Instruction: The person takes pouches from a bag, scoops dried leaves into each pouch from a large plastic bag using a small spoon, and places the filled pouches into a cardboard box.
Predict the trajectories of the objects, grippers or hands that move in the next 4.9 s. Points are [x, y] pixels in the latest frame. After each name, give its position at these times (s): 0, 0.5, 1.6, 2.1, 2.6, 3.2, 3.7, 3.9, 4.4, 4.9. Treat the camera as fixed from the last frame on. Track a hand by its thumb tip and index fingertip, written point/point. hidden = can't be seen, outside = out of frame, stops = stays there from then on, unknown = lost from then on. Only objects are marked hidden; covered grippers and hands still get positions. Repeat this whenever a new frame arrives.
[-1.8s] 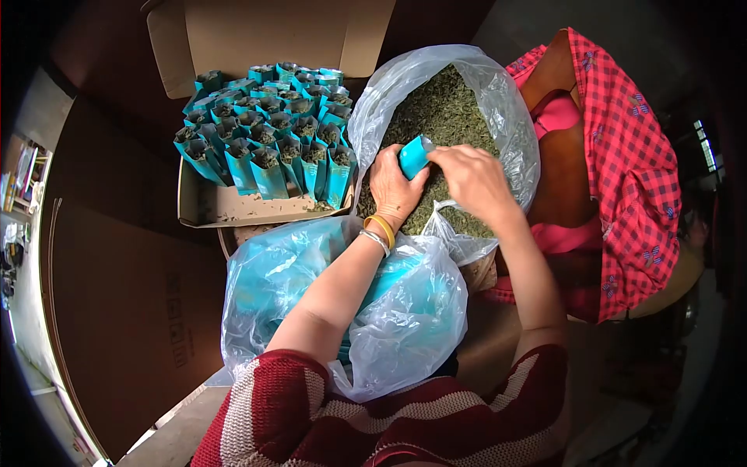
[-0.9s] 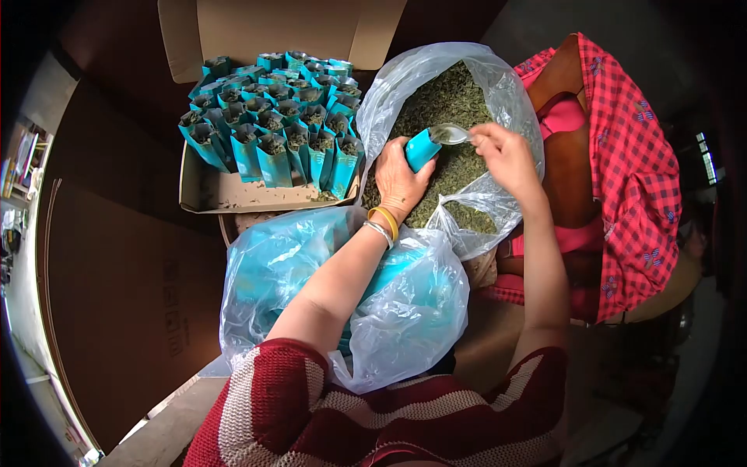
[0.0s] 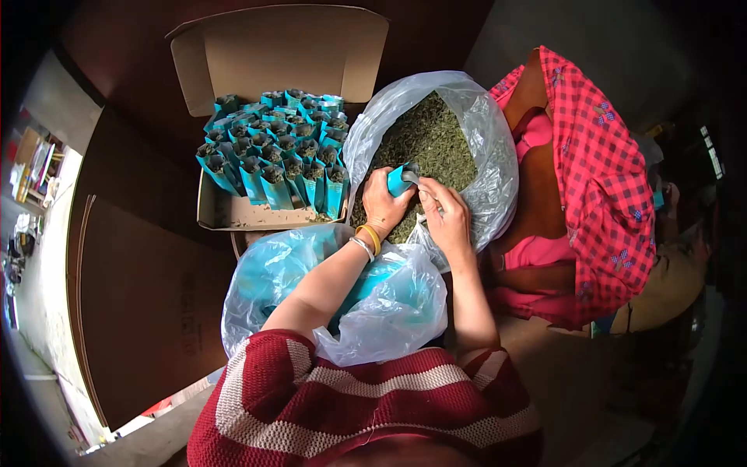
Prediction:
clear plastic spoon: [414, 179] [409, 175] [426, 183] [399, 197] [436, 189] [427, 196] [422, 197] [421, 196] [418, 202] [415, 205]
teal foil pouch: [400, 180] [392, 181] [407, 178] [397, 193] [405, 175] [225, 182] [213, 182] [205, 178] [214, 181] [213, 177]
left hand: [408, 187]/[392, 171] [407, 184]/[391, 170] [423, 188]/[404, 164] [409, 209]/[394, 173] [412, 196]/[391, 163] [238, 190]/[224, 174] [219, 187]/[188, 170] [215, 186]/[185, 167] [216, 192]/[194, 167] [210, 187]/[187, 167]
right hand: [420, 194]/[421, 181] [412, 182]/[410, 174] [434, 198]/[432, 186] [413, 204]/[414, 194] [466, 202]/[461, 187] [453, 206]/[448, 194] [447, 204]/[442, 193] [445, 202]/[440, 193] [440, 207]/[435, 198] [435, 211]/[430, 200]

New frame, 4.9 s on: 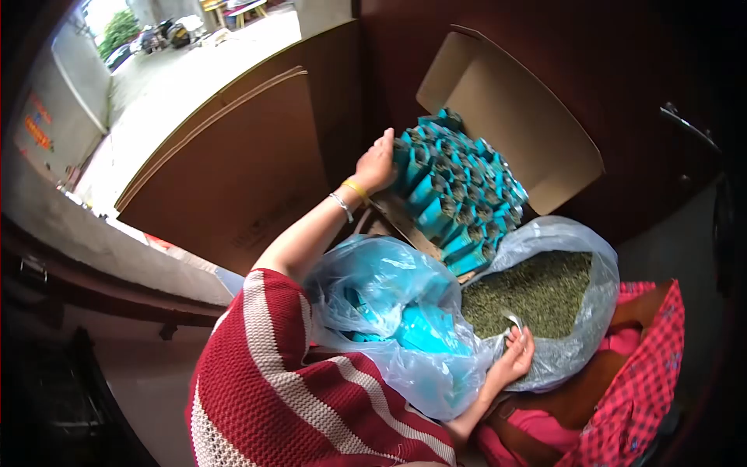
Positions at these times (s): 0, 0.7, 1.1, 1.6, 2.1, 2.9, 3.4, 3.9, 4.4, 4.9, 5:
clear plastic spoon: [514, 320] [513, 320] [517, 323] [519, 333] [520, 326] [533, 328] [530, 317] [537, 316] [527, 329] [524, 319] [524, 320]
left hand: [392, 164]/[389, 132] [398, 361]/[410, 351] [397, 357]/[403, 352] [518, 310]/[528, 300] [519, 325]/[536, 276] [498, 322]/[534, 291] [497, 316]/[521, 288] [509, 316]/[543, 276] [505, 335]/[530, 308] [507, 332]/[526, 300] [507, 332]/[525, 300]
right hand: [523, 336]/[525, 326] [519, 336]/[522, 326] [519, 337]/[521, 329] [525, 335]/[527, 328] [516, 333]/[522, 328] [540, 351]/[538, 339] [529, 321]/[534, 317] [531, 323]/[535, 323] [527, 334]/[531, 333] [515, 334]/[522, 329] [519, 333]/[525, 329]

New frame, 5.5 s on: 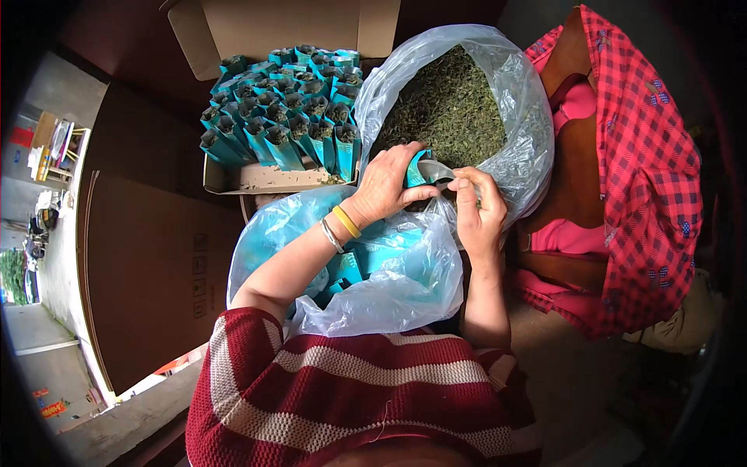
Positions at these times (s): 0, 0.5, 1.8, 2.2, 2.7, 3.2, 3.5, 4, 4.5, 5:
clear plastic spoon: [439, 173] [464, 165] hidden [450, 119] [450, 114] [441, 127] [445, 118] [437, 145] [443, 120] hidden
teal foil pouch: [419, 170] [409, 161] [413, 152] [417, 141] stops
left hand: [438, 193]/[422, 147] [427, 183]/[406, 143] [424, 162]/[407, 133] [427, 153]/[404, 129] stops
right hand: [460, 180]/[459, 173] [485, 172]/[486, 165] [431, 145]/[430, 144] [463, 131]/[461, 125] [465, 141]/[464, 132] [450, 127]/[454, 128] [464, 129]/[464, 126] [451, 141]/[456, 142] [461, 129]/[462, 125] [443, 129]/[445, 129]

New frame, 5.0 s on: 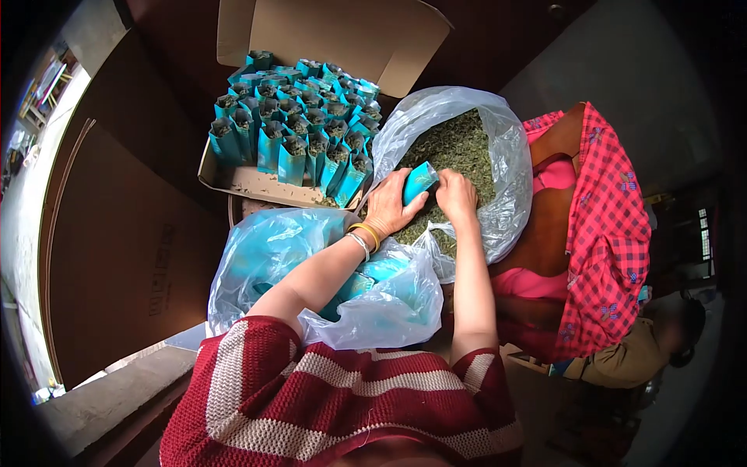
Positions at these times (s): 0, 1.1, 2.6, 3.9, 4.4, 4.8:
right hand: [441, 177]/[442, 177] [456, 171]/[455, 169] [436, 172]/[435, 173] [471, 178]/[471, 173] [440, 165]/[437, 166] [467, 187]/[464, 179]

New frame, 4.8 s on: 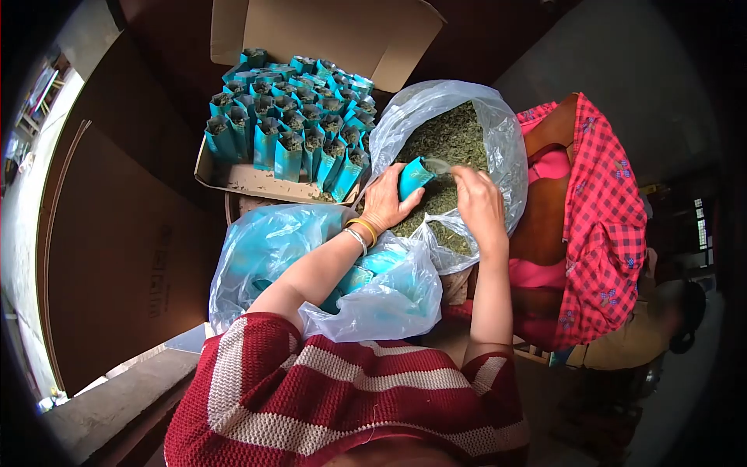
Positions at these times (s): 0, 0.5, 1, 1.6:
clear plastic spoon: [440, 167] [453, 155] [430, 148] [435, 166]
right hand: [463, 178]/[460, 170] [466, 178]/[461, 170] [441, 152]/[441, 157] [445, 167]/[448, 168]

